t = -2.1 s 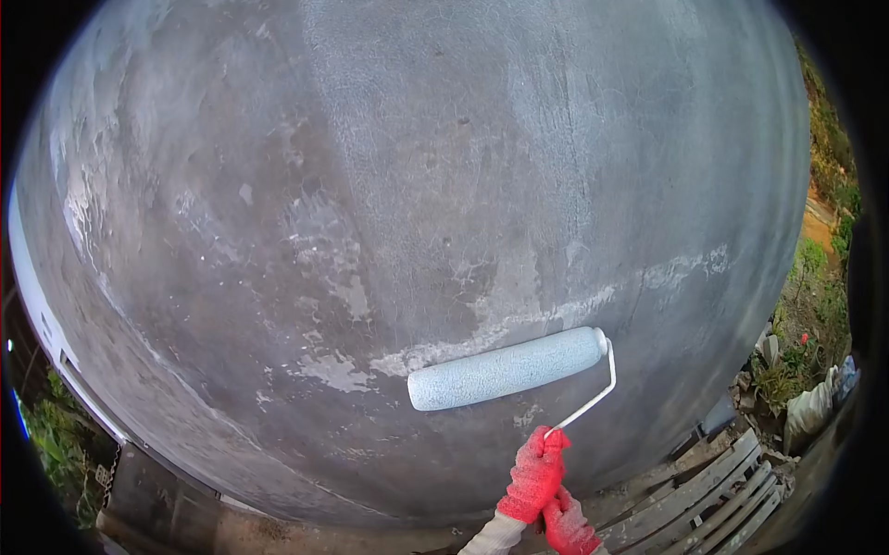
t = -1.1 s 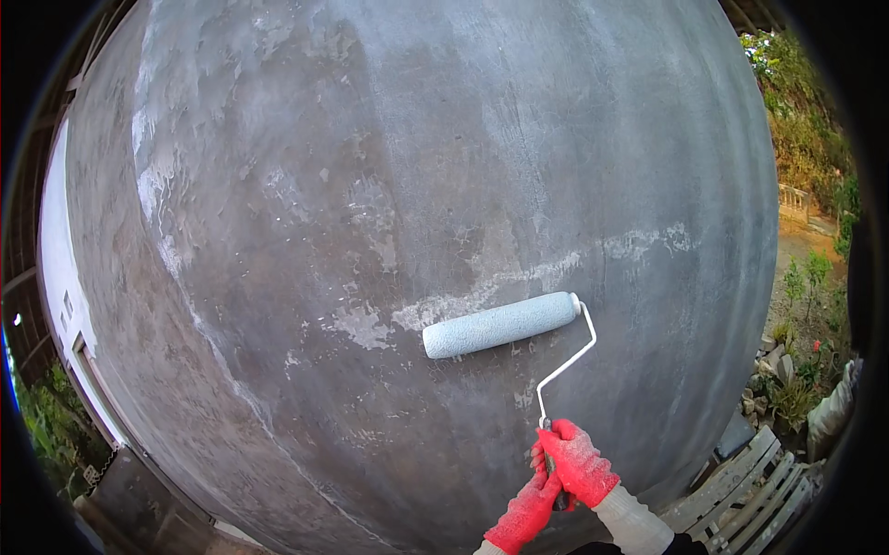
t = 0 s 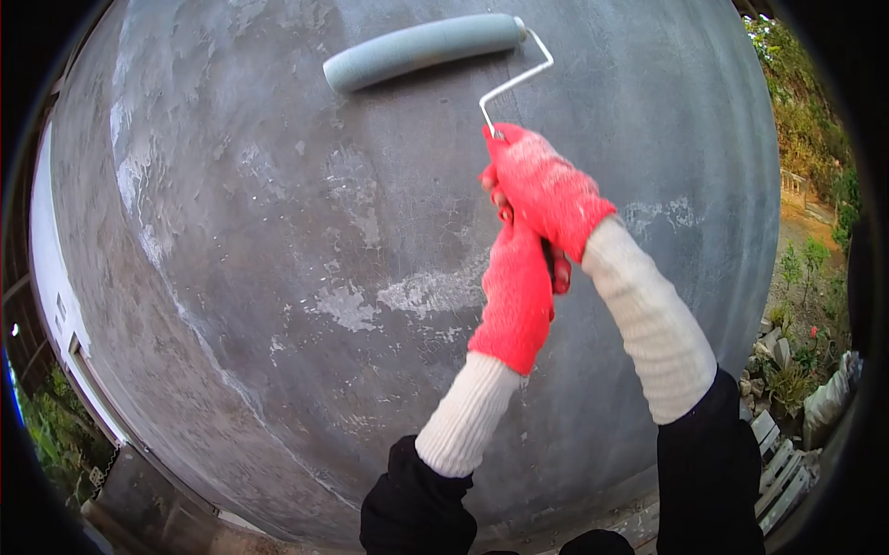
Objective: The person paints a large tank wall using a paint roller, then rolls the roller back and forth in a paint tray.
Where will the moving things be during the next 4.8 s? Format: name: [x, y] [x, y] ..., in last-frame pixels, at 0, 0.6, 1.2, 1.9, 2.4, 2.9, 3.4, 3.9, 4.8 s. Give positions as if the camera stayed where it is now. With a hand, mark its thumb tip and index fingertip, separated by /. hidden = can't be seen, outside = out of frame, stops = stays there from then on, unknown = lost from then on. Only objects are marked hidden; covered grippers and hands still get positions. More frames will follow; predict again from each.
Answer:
paint roller with pale blue sleeve: [424, 47] [520, 349] [480, 160] [495, 249] [517, 407] [521, 427] [504, 359] [512, 374] [500, 392]
left hand: [526, 223]/[551, 245] [564, 469]/[567, 474] [564, 341]/[570, 343] [552, 401]/[565, 415] [560, 510]/[560, 513] [566, 520]/[559, 517] [563, 484]/[554, 474] [565, 493]/[556, 489] [552, 510]/[540, 503]
right hand: [496, 162]/[495, 181] [549, 436]/[545, 421] [544, 287]/[539, 270] [531, 354]/[530, 371] [538, 469]/[536, 477] [541, 483]/[540, 489] [532, 434]/[530, 443] [538, 447]/[534, 454] [526, 461]/[523, 470]

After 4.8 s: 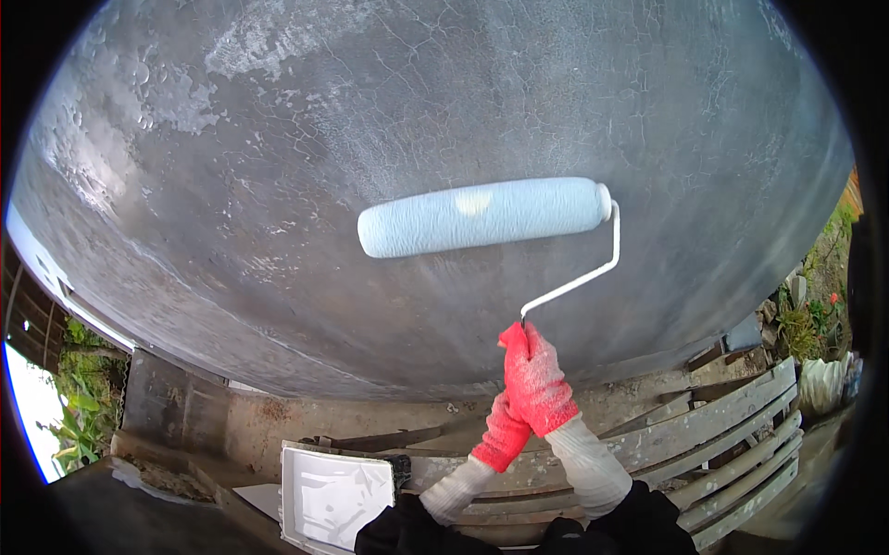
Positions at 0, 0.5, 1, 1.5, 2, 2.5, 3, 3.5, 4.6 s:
paint roller with pale blue sleeve: [483, 215] [504, 318] [510, 263] [516, 347] [519, 236] [506, 330] [499, 347] [507, 314] [515, 351]
left hand: [541, 407]/[528, 392] [537, 454]/[525, 450] [553, 427]/[539, 408] [525, 437]/[537, 463] [542, 413]/[548, 408] [520, 439]/[533, 457] [517, 447]/[530, 470] [526, 445]/[536, 449] [519, 435]/[532, 463]
right hand: [511, 335]/[506, 345] [516, 389]/[510, 401] [526, 354]/[521, 365] [525, 402]/[521, 418] [521, 347]/[512, 366] [518, 394]/[511, 412] [508, 407]/[502, 421] [519, 387]/[511, 405] [523, 403]/[519, 420]

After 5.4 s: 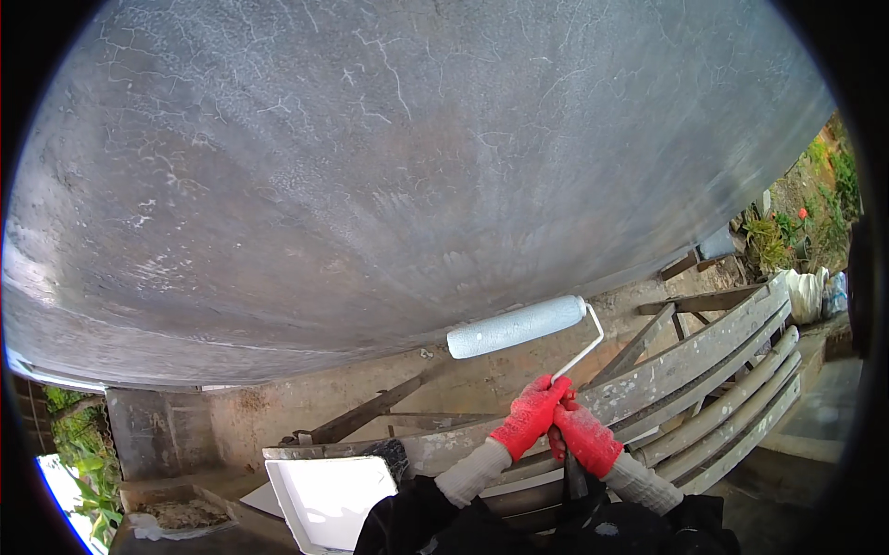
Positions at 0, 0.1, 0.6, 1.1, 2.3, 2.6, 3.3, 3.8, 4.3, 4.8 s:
paint roller with pale blue sleeve: [517, 327] [519, 324] [505, 311] [499, 314] [513, 274] [494, 266] [484, 250] [536, 289] [533, 283] [504, 284]
left hand: [567, 378]/[569, 391] [565, 373]/[568, 381] [556, 358]/[552, 362] [497, 390]/[484, 373] [486, 407]/[494, 403] [498, 408]/[500, 399] [545, 365]/[537, 354] [544, 348]/[539, 364] [545, 346]/[542, 357] [568, 341]/[566, 353]
right hand: [553, 406]/[549, 423] [556, 414]/[555, 429] [552, 447]/[552, 452] [507, 344]/[513, 349] [539, 421]/[543, 431] [520, 427]/[523, 430] [521, 443]/[520, 444] [523, 377]/[532, 391] [529, 386]/[541, 397] [558, 405]/[567, 417]

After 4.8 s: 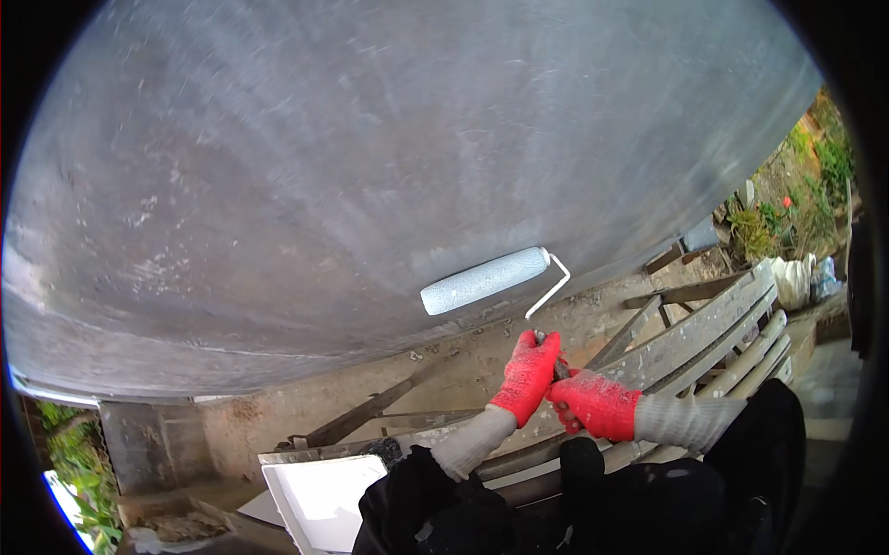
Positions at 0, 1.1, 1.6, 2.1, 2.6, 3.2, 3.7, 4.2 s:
paint roller with pale blue sleeve: [486, 280] [474, 308] [465, 309] [465, 316] [471, 315] [458, 319] [465, 323] [457, 299]
left hand: [552, 332]/[551, 344] [486, 398]/[486, 389] [432, 426]/[438, 413] [403, 483]/[410, 473] [488, 384]/[490, 386] [496, 390]/[503, 386] [478, 395]/[485, 392] [516, 376]/[523, 377]
right hand: [546, 393]/[555, 404] [497, 339]/[504, 347] [491, 340]/[500, 346] [485, 336]/[492, 340] [482, 330]/[484, 331] [496, 332]/[502, 335] [476, 332]/[476, 332] [544, 358]/[540, 362]

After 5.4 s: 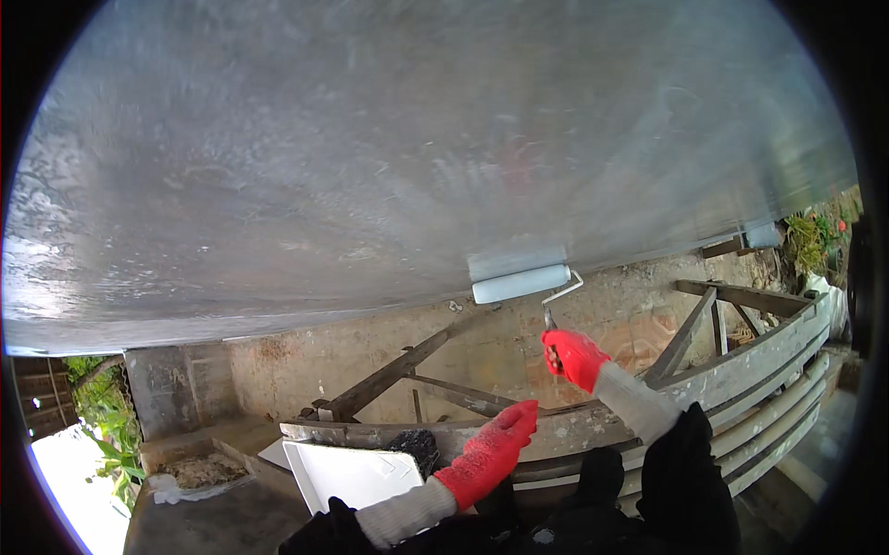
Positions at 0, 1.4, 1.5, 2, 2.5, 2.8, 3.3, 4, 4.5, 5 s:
paint roller with pale blue sleeve: [522, 284] [540, 243] [534, 243] [541, 232] [496, 112] [550, 264] [533, 237] [547, 255] [557, 265] [500, 300]
left hand: [531, 414]/[534, 406] [583, 337]/[577, 374] [579, 332]/[574, 372] [598, 337]/[588, 379] [626, 314]/[613, 374] [583, 326]/[579, 363] [587, 329]/[582, 372] [580, 335]/[581, 373] [580, 331]/[582, 368] [536, 354]/[545, 390]
right hand: [549, 336]/[551, 344] [557, 422]/[548, 400] [550, 421]/[541, 404] [567, 415]/[569, 380] [585, 408]/[586, 362] [564, 398]/[553, 399] [573, 406]/[576, 372] [576, 410]/[574, 392] [577, 404]/[566, 419] [549, 425]/[543, 441]

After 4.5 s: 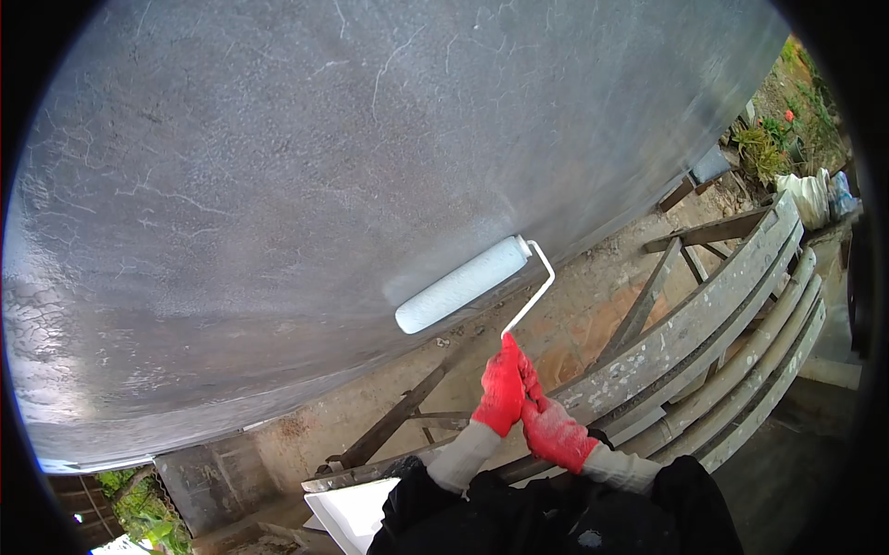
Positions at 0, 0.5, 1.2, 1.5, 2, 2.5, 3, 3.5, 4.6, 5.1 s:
paint roller with pale blue sleeve: [463, 284] [422, 330] [417, 321] [409, 331] [410, 324] [438, 305] [445, 295] [368, 265] [433, 295] [445, 301]
left hand: [504, 334]/[519, 365] [471, 366]/[491, 395] [453, 349]/[464, 375] [449, 366]/[464, 393] [444, 354]/[455, 380] [502, 371]/[519, 398] [494, 337]/[509, 356] [467, 345]/[488, 374] [493, 339]/[506, 364] [497, 333]/[508, 355]
right hand: [521, 400]/[521, 415] [502, 425]/[508, 441] [468, 406]/[469, 423] [472, 425]/[475, 441] [457, 417]/[463, 437] [519, 439]/[518, 430] [508, 403]/[509, 419] [491, 421]/[478, 402] [507, 407]/[508, 424] [509, 392]/[507, 409]

